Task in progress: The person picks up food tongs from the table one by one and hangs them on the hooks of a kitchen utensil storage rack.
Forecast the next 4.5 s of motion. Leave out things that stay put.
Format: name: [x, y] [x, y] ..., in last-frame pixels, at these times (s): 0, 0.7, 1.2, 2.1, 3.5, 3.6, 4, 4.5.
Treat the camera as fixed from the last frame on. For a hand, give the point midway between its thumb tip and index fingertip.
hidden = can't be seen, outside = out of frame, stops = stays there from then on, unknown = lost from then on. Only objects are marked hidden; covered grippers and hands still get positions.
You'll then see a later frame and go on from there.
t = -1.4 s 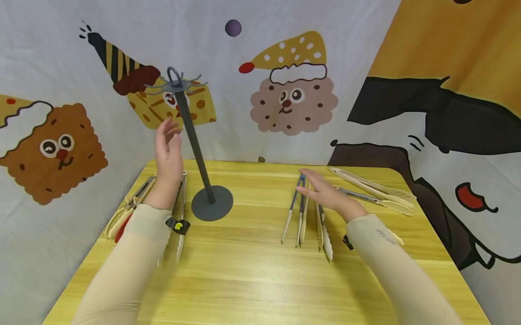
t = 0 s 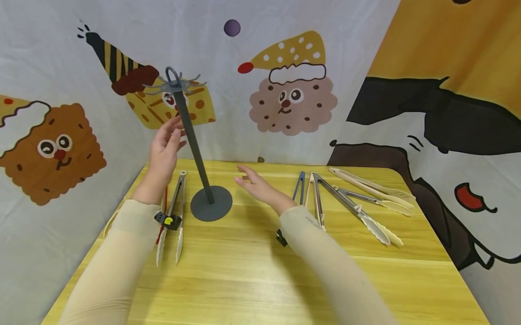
gray utensil rack with hooks: [195, 147] [195, 147] [194, 147] [197, 148] [216, 148] [218, 148] [224, 148] [232, 148]
left hand: [180, 122] [184, 122] [188, 124] [191, 127] [213, 128] [215, 128] [220, 128] [231, 129]
right hand: [237, 171] [206, 161] [200, 162] [201, 166] [218, 166] [220, 166] [225, 166] [233, 167]

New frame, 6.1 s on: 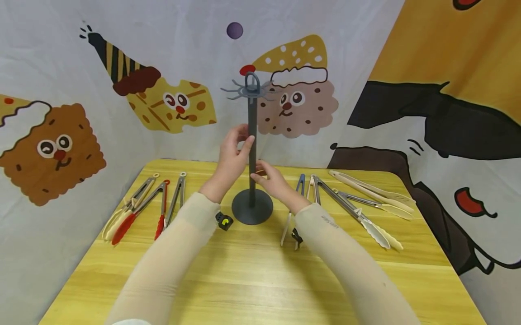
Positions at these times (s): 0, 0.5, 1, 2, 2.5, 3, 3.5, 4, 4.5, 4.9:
gray utensil rack with hooks: [252, 151] [257, 151] [262, 152] [268, 152] stops
left hand: [254, 132] [259, 132] [264, 133] [270, 133] [268, 133] [240, 113] [236, 80] [262, 74] [272, 85] [273, 86]
right hand: [252, 170] [257, 170] [260, 171] [265, 172] [266, 173] [285, 178] [296, 189] [311, 193] [329, 198] [332, 202]

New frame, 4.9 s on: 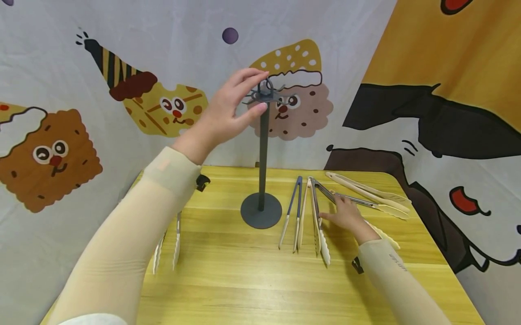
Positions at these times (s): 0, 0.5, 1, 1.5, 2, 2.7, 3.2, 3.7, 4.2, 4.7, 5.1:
steel tongs with white tips: [331, 215] [331, 215] [331, 215] [332, 216] [332, 216] [335, 216] [337, 216] [337, 210] [340, 198] [338, 191] [335, 182]
right hand: [328, 203] [330, 205] [330, 207] [329, 205] [329, 203] [330, 205] [330, 209] [335, 201] [338, 191] [338, 186] [336, 180]

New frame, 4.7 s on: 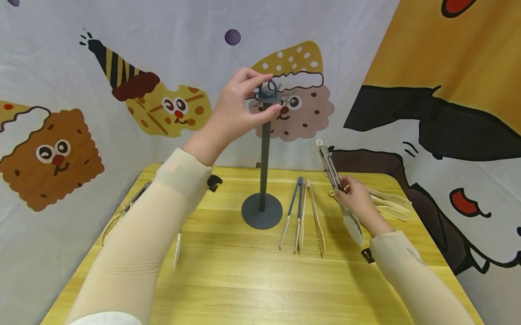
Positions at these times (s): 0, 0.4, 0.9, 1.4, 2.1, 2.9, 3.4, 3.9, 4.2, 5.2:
steel tongs with white tips: [339, 191] [336, 183] [331, 176] [324, 168] [317, 158] [312, 152] [309, 152] [306, 153] [304, 153] [298, 154]
right hand: [339, 186] [337, 181] [333, 177] [326, 171] [320, 164] [316, 159] [312, 159] [309, 160] [307, 160] [301, 160]

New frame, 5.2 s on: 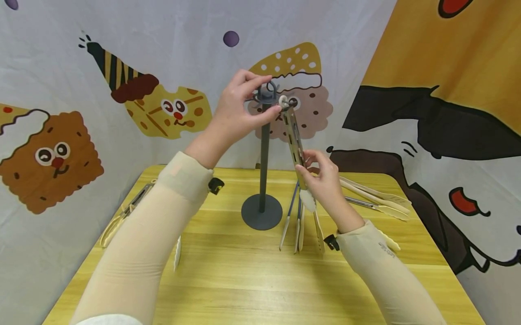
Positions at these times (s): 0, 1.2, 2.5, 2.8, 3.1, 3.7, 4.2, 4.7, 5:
steel tongs with white tips: [297, 154] [286, 154] [279, 153] stops
right hand: [300, 160] [287, 160] [278, 158] [285, 157] [295, 157] [312, 168] [315, 180] [315, 187] [313, 193]

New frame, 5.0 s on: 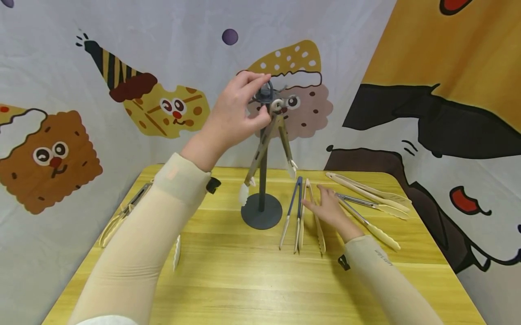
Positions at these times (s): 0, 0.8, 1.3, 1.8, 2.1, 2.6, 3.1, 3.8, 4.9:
beige plastic tongs: [309, 217] [309, 217] [311, 217] [312, 218] [318, 218] [323, 217] [326, 217] [327, 215] [331, 190]
right hand: [313, 192] [313, 202] [311, 206] [311, 207] [315, 209] [318, 208] [319, 210] [322, 212] [329, 186]

